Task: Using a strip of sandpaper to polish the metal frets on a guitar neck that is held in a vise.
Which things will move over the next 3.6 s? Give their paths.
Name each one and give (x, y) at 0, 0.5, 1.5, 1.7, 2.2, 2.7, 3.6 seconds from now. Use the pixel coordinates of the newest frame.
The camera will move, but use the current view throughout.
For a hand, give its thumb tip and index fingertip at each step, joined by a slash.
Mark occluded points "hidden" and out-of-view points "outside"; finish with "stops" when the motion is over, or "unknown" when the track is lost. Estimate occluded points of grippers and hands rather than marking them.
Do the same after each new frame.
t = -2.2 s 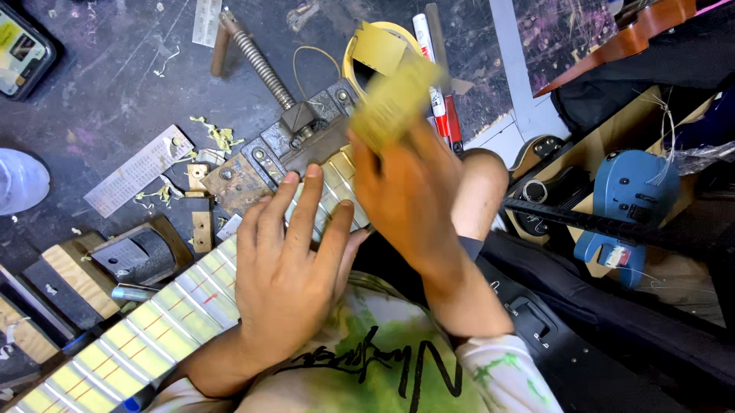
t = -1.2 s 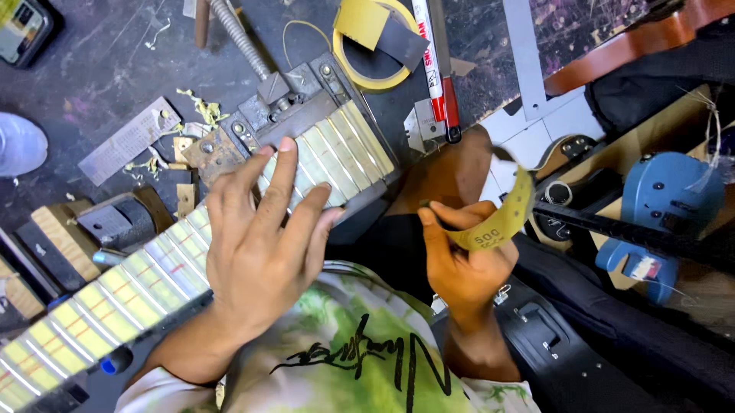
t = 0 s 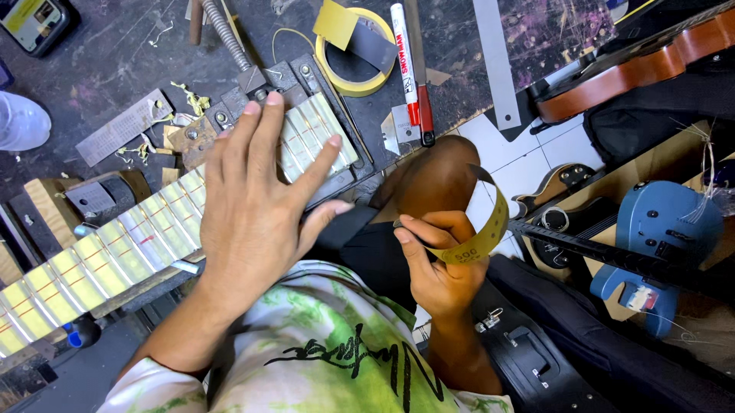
yellow-backed sandpaper strip: (482, 241) (478, 272) (383, 246) (366, 232) (379, 240) (381, 202) (359, 221)
left hand: (353, 203)/(333, 135) (370, 291)/(363, 264) (298, 243)/(317, 236) (289, 281)/(306, 283) (288, 286)/(299, 289) (299, 261)/(324, 247) (332, 268)/(343, 244)
right hand: (402, 228)/(404, 219) (394, 255)/(400, 243) (367, 276)/(349, 290) (346, 288)/(351, 278) (334, 293)/(343, 270) (345, 273)/(344, 228) (355, 278)/(367, 253)

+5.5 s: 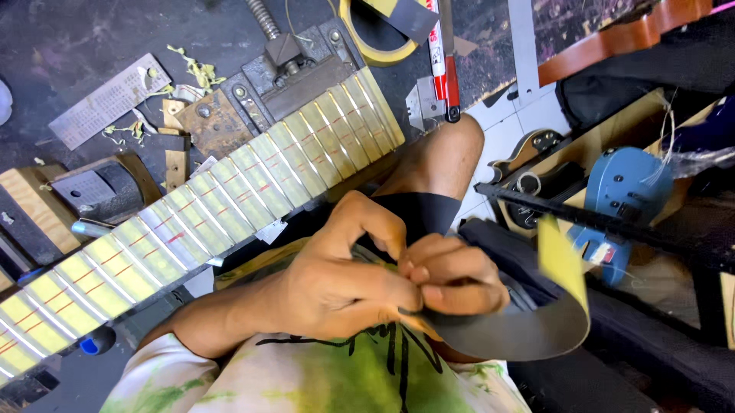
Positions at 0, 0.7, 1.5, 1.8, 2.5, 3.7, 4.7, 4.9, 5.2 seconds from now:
yellow-backed sandpaper strip: (531, 333) (528, 361) (543, 282) (530, 215) (475, 176) (443, 112) (379, 24) (451, 156) (369, 21)
left hand: (407, 311)/(415, 304) (403, 339)/(400, 323) (317, 238)/(325, 231) (326, 170)/(304, 138) (334, 166)/(314, 133) (348, 170)/(306, 124) stops
right hand: (436, 308)/(426, 296) (432, 305)/(433, 310) (406, 245)/(416, 245) (405, 179)/(417, 170) (384, 146)/(392, 142) (362, 114)/(371, 106) (348, 78)/(352, 76) (377, 152)/(391, 142) (343, 71)/(347, 66)

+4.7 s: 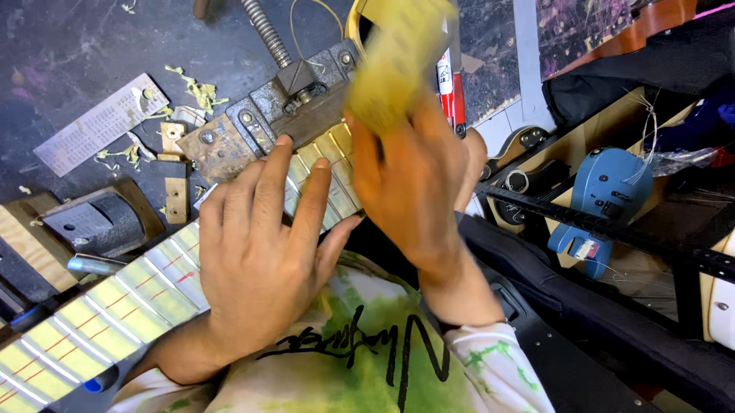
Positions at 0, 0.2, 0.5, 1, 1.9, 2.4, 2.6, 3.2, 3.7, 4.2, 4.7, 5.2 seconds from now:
yellow-backed sandpaper strip: (394, 63) (465, 196) (383, 59) (373, 48) (446, 157) (457, 174) (381, 49) (424, 90) (524, 231) (481, 211) (415, 71) (405, 66)
right hand: (361, 116)/(365, 113) (390, 189)/(403, 180) (355, 109)/(360, 103) (358, 103)/(363, 113) (381, 163)/(393, 166) (383, 173)/(392, 166) (352, 107)/(361, 110) (364, 134)/(378, 134) (412, 214)/(429, 212) (399, 188)/(404, 184) (353, 122)/(364, 130) (347, 115)/(368, 129)

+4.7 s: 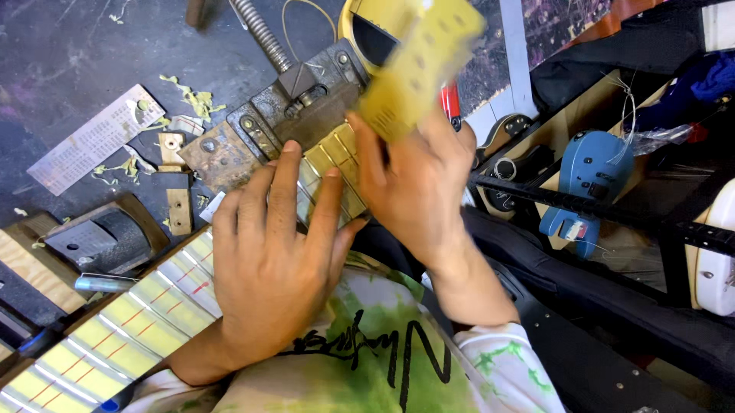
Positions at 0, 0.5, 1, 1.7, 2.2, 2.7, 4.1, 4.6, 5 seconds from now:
yellow-backed sandpaper strip: (418, 69) (408, 64) (389, 56) (459, 151) (465, 138) (461, 150) (461, 162) (460, 162) (394, 62)
right hand: (360, 122)/(371, 130) (354, 115)/(375, 128) (352, 106)/(361, 108) (390, 164)/(397, 162) (386, 156)/(388, 147) (385, 155)/(391, 153) (393, 174)/(399, 161) (390, 173)/(397, 160) (379, 121)/(383, 141)

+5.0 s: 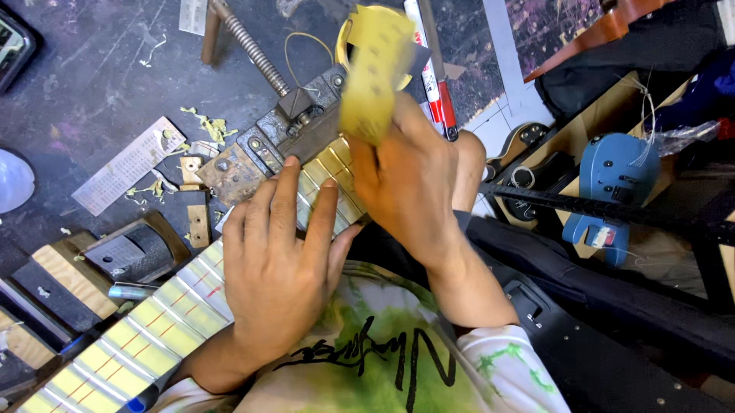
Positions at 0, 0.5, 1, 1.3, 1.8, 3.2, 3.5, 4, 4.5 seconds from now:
yellow-backed sandpaper strip: (374, 75) (480, 187) (472, 184) (468, 169) (447, 177) (451, 162) (374, 66) (352, 59) (366, 72)
right hand: (365, 129)/(371, 147) (415, 197)/(417, 193) (391, 194)/(398, 190) (384, 176)/(392, 168) (386, 186)/(396, 180) (383, 179)/(389, 177) (342, 119)/(359, 121) (338, 114)/(339, 113) (339, 122)/(354, 124)

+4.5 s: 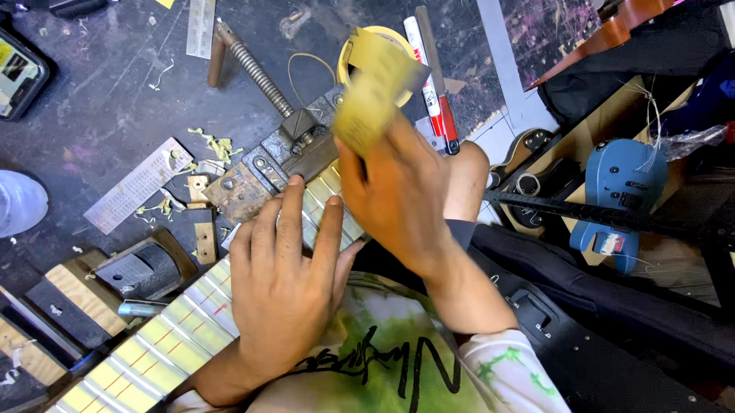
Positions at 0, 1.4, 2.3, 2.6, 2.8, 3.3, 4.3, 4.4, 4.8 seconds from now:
yellow-backed sandpaper strip: (372, 92) (501, 207) (376, 89) (454, 186) (357, 85) (365, 86) (365, 94) (357, 96) (371, 91)
right hand: (346, 141)/(361, 142) (415, 211)/(426, 203) (351, 141)/(377, 140) (388, 195)/(400, 195) (360, 135)/(367, 147) (362, 140)/(367, 146) (375, 156)/(370, 164) (369, 160)/(377, 172) (358, 145)/(367, 155)

